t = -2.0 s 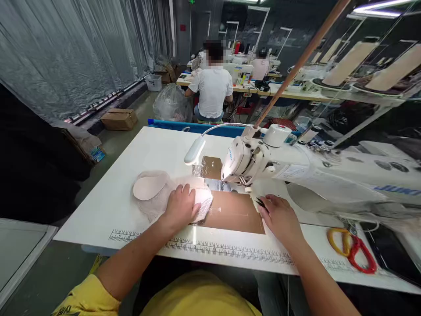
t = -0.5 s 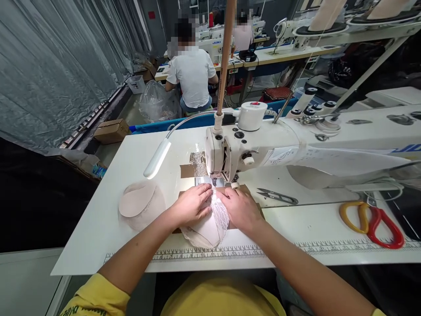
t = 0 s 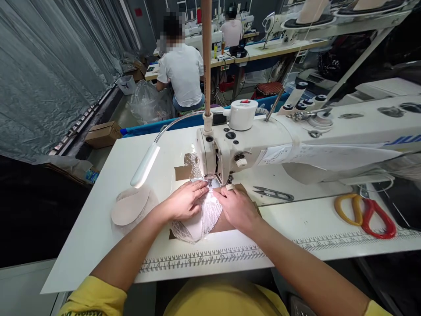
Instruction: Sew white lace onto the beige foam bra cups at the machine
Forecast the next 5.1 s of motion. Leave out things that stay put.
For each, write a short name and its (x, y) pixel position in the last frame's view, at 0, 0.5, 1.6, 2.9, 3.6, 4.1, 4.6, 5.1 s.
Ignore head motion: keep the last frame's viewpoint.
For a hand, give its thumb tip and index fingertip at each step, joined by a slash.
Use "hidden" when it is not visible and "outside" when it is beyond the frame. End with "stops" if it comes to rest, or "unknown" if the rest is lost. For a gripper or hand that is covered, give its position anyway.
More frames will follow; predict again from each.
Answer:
beige foam bra cup with white lace: (199, 214) (192, 211) (192, 211) (189, 200) (186, 188) (184, 185) (188, 196) (194, 207)
left hand: (198, 204)/(210, 190) (205, 209)/(204, 214) (204, 219)/(216, 213) (199, 204)/(210, 192) (200, 196)/(210, 191) (200, 191)/(209, 184) (197, 191)/(197, 187) (206, 201)/(209, 195)
right hand: (225, 199)/(214, 194) (229, 202)/(219, 201) (233, 221)/(217, 215) (226, 209)/(216, 207) (222, 198)/(211, 192) (223, 196)/(209, 190) (221, 194)/(212, 191) (222, 194)/(215, 190)

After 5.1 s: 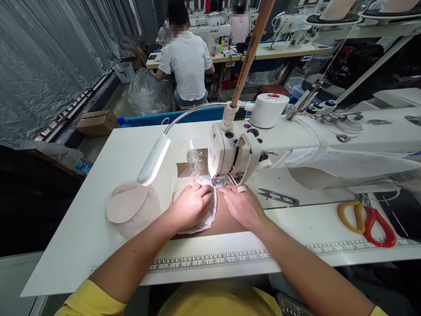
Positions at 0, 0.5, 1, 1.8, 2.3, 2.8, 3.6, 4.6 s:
beige foam bra cup with white lace: (197, 206) (197, 207) (197, 197) (194, 185) stops
left hand: (210, 201)/(213, 195) (213, 206)/(216, 191) (211, 198)/(215, 191) (211, 194)/(215, 186) (211, 204)/(215, 196) (211, 201)/(216, 194) (209, 200)/(210, 199) (211, 201)/(215, 192)
right hand: (227, 194)/(219, 190) (225, 196)/(216, 192) (224, 195)/(216, 191) (224, 195)/(214, 189) (224, 196)/(214, 190) (224, 197)/(214, 192) (225, 203)/(214, 197) (227, 196)/(216, 191)

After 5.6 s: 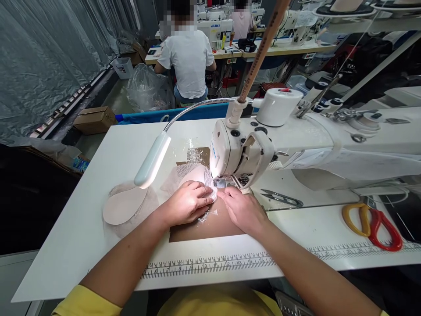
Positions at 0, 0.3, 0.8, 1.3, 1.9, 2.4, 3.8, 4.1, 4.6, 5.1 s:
beige foam bra cup with white lace: (192, 184) (193, 184) (192, 183) (191, 181) (187, 173) (180, 167) (169, 166) stops
beige foam bra cup with white lace: (128, 207) (128, 207) (128, 207) (128, 207) (128, 207) (128, 207) (204, 228) (208, 225) (216, 220) (212, 219)
left hand: (210, 208)/(216, 201) (212, 213)/(215, 209) (212, 212)/(216, 208) (211, 206)/(217, 200) (207, 193)/(212, 185) (196, 181)/(198, 171) (199, 203)/(206, 192) (206, 197)/(210, 192) (217, 212)/(219, 207) (216, 213)/(216, 192)
right hand: (230, 198)/(218, 194) (227, 197)/(216, 190) (228, 200)/(218, 199) (228, 199)/(214, 192) (226, 198)/(214, 192) (226, 198)/(216, 194) (221, 223)/(222, 229) (220, 214)/(219, 213) (222, 206)/(223, 210) (223, 206)/(216, 194)

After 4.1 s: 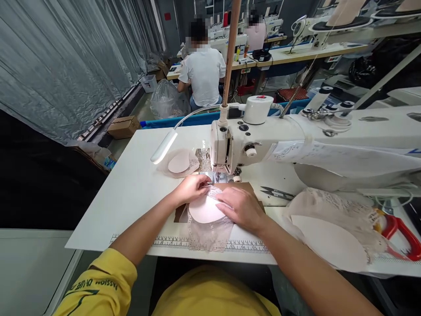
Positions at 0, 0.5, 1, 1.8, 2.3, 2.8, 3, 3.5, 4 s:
beige foam bra cup with white lace: (208, 212) (215, 208) (212, 208) (203, 203) (202, 201) (201, 202) (202, 202) (201, 201) (199, 194)
left hand: (208, 188)/(211, 185) (215, 200)/(218, 198) (215, 202)/(217, 185) (206, 195)/(216, 181) (213, 197)/(216, 192) (211, 198)/(214, 192) (211, 198)/(215, 192) (209, 198)/(214, 191) (206, 188)/(211, 184)
right hand: (218, 203)/(218, 203) (222, 197)/(223, 202) (222, 197)/(217, 187) (222, 194)/(219, 186) (226, 191)/(220, 191) (222, 189)/(222, 193) (222, 188)/(218, 190) (225, 192)/(223, 196) (227, 190)/(218, 185)

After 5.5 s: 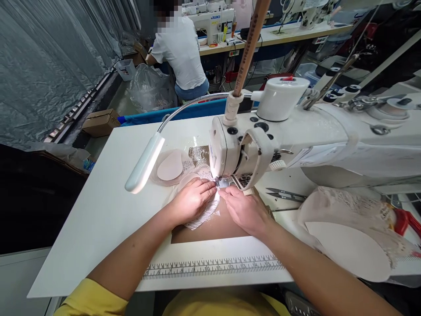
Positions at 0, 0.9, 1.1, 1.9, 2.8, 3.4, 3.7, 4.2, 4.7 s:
beige foam bra cup with white lace: (198, 196) (197, 186) stops
left hand: (212, 198)/(220, 191) (209, 201)/(206, 202) (207, 199)/(205, 203) (203, 202)/(203, 206) (212, 210)/(218, 192) (211, 210)/(217, 197) (209, 212)/(217, 204) (210, 214)/(217, 208) (213, 202)/(218, 191)
right hand: (229, 196)/(220, 196) (233, 198)/(219, 196) (234, 198)/(220, 196) (231, 199)/(217, 196) (232, 197)/(218, 191) (232, 207)/(217, 205) (231, 210)/(216, 211) (231, 213)/(218, 211) (231, 212)/(221, 214)

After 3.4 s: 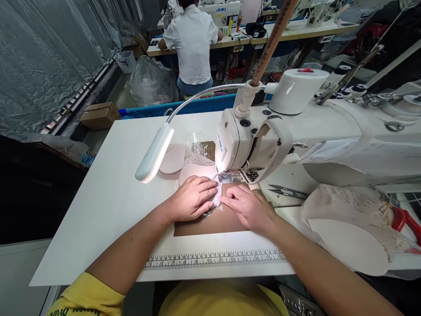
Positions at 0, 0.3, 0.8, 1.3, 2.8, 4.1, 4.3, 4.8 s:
beige foam bra cup with white lace: (199, 180) (199, 180) (199, 180) (200, 180) (195, 173) (202, 194) (202, 189) (198, 180)
left hand: (214, 205)/(220, 192) (213, 207)/(220, 199) (214, 208)/(220, 202) (217, 196)/(222, 187) (211, 188)/(219, 178) (213, 201)/(222, 187) (214, 196)/(221, 187) (209, 191)/(220, 182)
right hand: (235, 202)/(219, 200) (234, 205)/(219, 205) (234, 208)/(220, 206) (234, 207)/(224, 209) (237, 195)/(221, 187) (232, 195)/(224, 193) stops

